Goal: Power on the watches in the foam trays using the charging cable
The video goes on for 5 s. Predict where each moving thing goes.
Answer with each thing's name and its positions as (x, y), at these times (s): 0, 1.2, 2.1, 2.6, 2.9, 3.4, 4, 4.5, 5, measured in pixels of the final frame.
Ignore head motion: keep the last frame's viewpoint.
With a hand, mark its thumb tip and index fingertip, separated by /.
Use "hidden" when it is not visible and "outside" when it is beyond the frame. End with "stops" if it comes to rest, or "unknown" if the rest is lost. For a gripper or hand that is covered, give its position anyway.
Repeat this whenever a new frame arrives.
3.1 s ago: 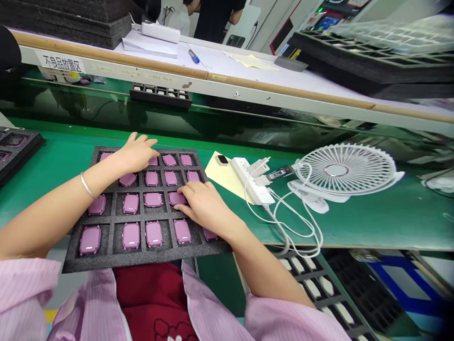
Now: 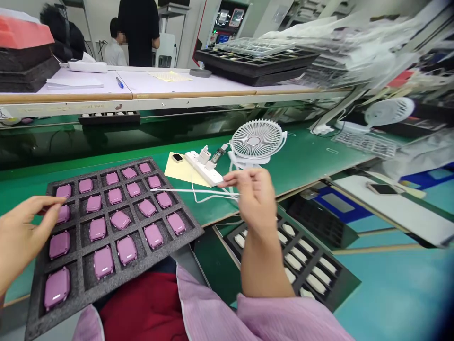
white charging cable: (202, 192) (179, 228) (116, 187) (116, 202) (123, 206) (115, 199) (109, 175) (115, 175) (114, 177)
white charging cable: (232, 190) (232, 190) (211, 196) (219, 211) (221, 204) (223, 188) (185, 186) (188, 194) (190, 196)
left hand: (57, 205)/(60, 202) (171, 237)/(175, 236) (39, 180)/(48, 180) (53, 198)/(58, 199) (68, 199)/(71, 200) (69, 187)/(71, 187) (64, 174)/(62, 187) (69, 178)/(73, 192) (69, 183)/(71, 197)
right hand: (245, 173)/(239, 179) (183, 236)/(169, 237) (210, 177)/(208, 175) (241, 168)/(242, 162) unknown

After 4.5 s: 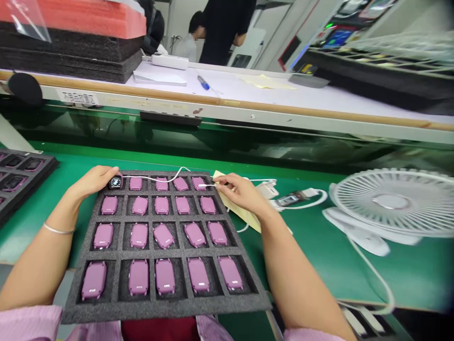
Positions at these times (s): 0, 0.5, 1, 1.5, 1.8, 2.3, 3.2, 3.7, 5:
white charging cable: (167, 180) (167, 181) (166, 181) (166, 182) (166, 182) (167, 182) (178, 181) (166, 175) (160, 172)
white charging cable: (243, 228) (242, 230) (240, 232) (241, 232) (241, 232) hidden hidden hidden (213, 198)
left hand: (123, 168)/(120, 181) (121, 172)/(117, 185) (121, 172)/(118, 182) (121, 172)/(118, 181) (122, 173)/(118, 182) (124, 173)/(122, 179) (140, 186)/(143, 178) (139, 172)/(140, 179) (135, 167)/(136, 165)
right hand: (215, 186)/(210, 185) (208, 180)/(203, 181) (207, 179)/(202, 181) (213, 182)/(197, 183) (211, 179)/(203, 178) (207, 178)/(203, 181) (188, 185)/(183, 185) (186, 176)/(182, 179) (172, 179)/(167, 180)

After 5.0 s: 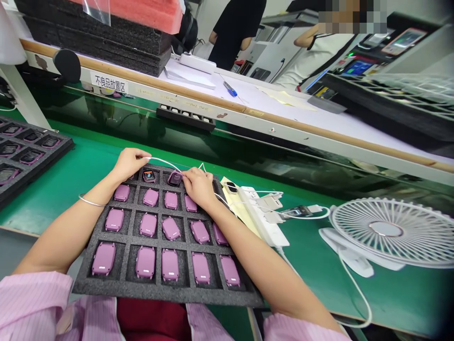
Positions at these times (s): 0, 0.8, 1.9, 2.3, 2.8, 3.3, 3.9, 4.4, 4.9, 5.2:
white charging cable: (174, 167) (171, 193) (183, 191) (187, 197) (196, 180) (197, 207) (202, 208) (205, 152) (201, 193) (200, 191)
white charging cable: (221, 200) (223, 201) (265, 270) (252, 264) (252, 264) (252, 266) (254, 266) hidden hidden hidden
purple smartwatch: (150, 197) (150, 197) (150, 197) (150, 197) (150, 197) (150, 196) (150, 193) (153, 172) (150, 195) (149, 196)
left hand: (150, 159)/(151, 157) (125, 198)/(125, 197) (134, 184)/(124, 190) (131, 203)/(124, 201) (152, 184)/(140, 185) (143, 199)/(153, 196) (162, 187)/(150, 192) (158, 165)/(148, 172) (156, 185)/(142, 195) (155, 186)/(143, 195)
right hand: (183, 176)/(177, 176) (180, 176)/(174, 177) (229, 205)/(223, 208) (223, 201)/(215, 201) (221, 202)/(216, 203) (220, 201)/(215, 204) (227, 197)/(221, 200) (202, 205)/(198, 208) (202, 199)/(196, 203) (197, 198)/(189, 197)

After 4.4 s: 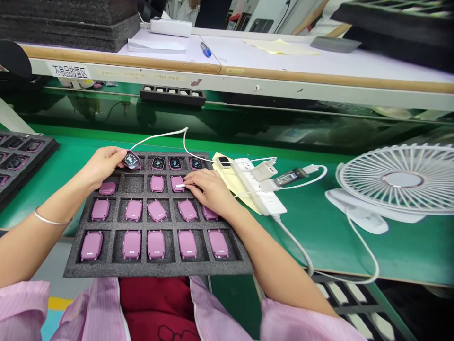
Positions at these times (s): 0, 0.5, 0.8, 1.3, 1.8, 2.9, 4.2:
white charging cable: (181, 131) (183, 174) (182, 172) (186, 173) (186, 172) (187, 156) (187, 154)
white charging cable: hidden hidden hidden (245, 196) (241, 196) (220, 198) (221, 198)
purple smartwatch: (132, 161) (134, 183) (134, 185) (135, 185) (133, 184) (136, 187) (132, 181)
left hand: (133, 153)/(130, 161) (137, 173)/(127, 185) (137, 174)/(129, 185) (139, 176)/(131, 183) (133, 168)/(133, 171) (139, 189)/(138, 183) (136, 175)/(139, 177)
right hand: (187, 186)/(184, 189) (188, 179)/(184, 184) (185, 179)/(178, 180) (185, 179)/(179, 180) (185, 179)/(179, 180) (166, 184)/(163, 185) (164, 179)/(159, 180)

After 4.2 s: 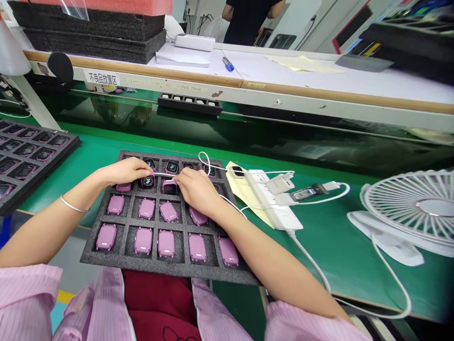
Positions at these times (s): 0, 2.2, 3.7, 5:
white charging cable: (204, 159) (274, 252) stops
white charging cable: (234, 206) hidden (300, 301) (297, 301)
purple smartwatch: (147, 180) (175, 244) (187, 239) (191, 242)
left hand: (152, 174)/(153, 177) (173, 243)/(178, 226) (190, 250)/(182, 228) (193, 245)/(187, 227)

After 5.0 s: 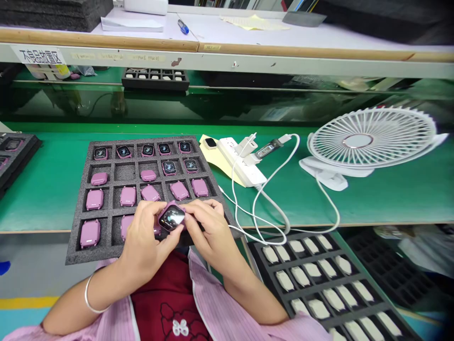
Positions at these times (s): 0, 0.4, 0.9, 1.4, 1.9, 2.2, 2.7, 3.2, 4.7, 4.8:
white charging cable: (262, 241) (257, 235) (243, 219) (239, 212) (242, 222) (247, 198) (253, 215) (259, 215) (247, 187) (247, 187)
purple smartwatch: (99, 178) (99, 178) (99, 178) (99, 178) (100, 176) (98, 173) (89, 154) (92, 154) (107, 144) (110, 144)
purple smartwatch: (172, 218) (157, 213) (128, 169) (123, 172) stops
purple smartwatch: (148, 174) (148, 174) (148, 174) (148, 174) (148, 174) (148, 174) (148, 174) (148, 174) (139, 153) (136, 153)
left hand: (175, 220)/(167, 205) (160, 211)/(151, 192) (133, 175)/(119, 167) (99, 192)/(101, 176) (99, 184)/(106, 171) (100, 177)/(106, 172) (83, 152)/(94, 152) (94, 156)/(97, 150) (109, 150)/(121, 139) (114, 150)/(125, 140)
right hand: (187, 212)/(177, 215) (181, 195)/(178, 204) (226, 175)/(224, 177) (211, 165)/(207, 166) (193, 185)/(186, 191) (190, 186)/(185, 192) (186, 184)/(182, 186) (190, 195)/(183, 195) (142, 158)/(137, 148) (140, 155)/(135, 148)

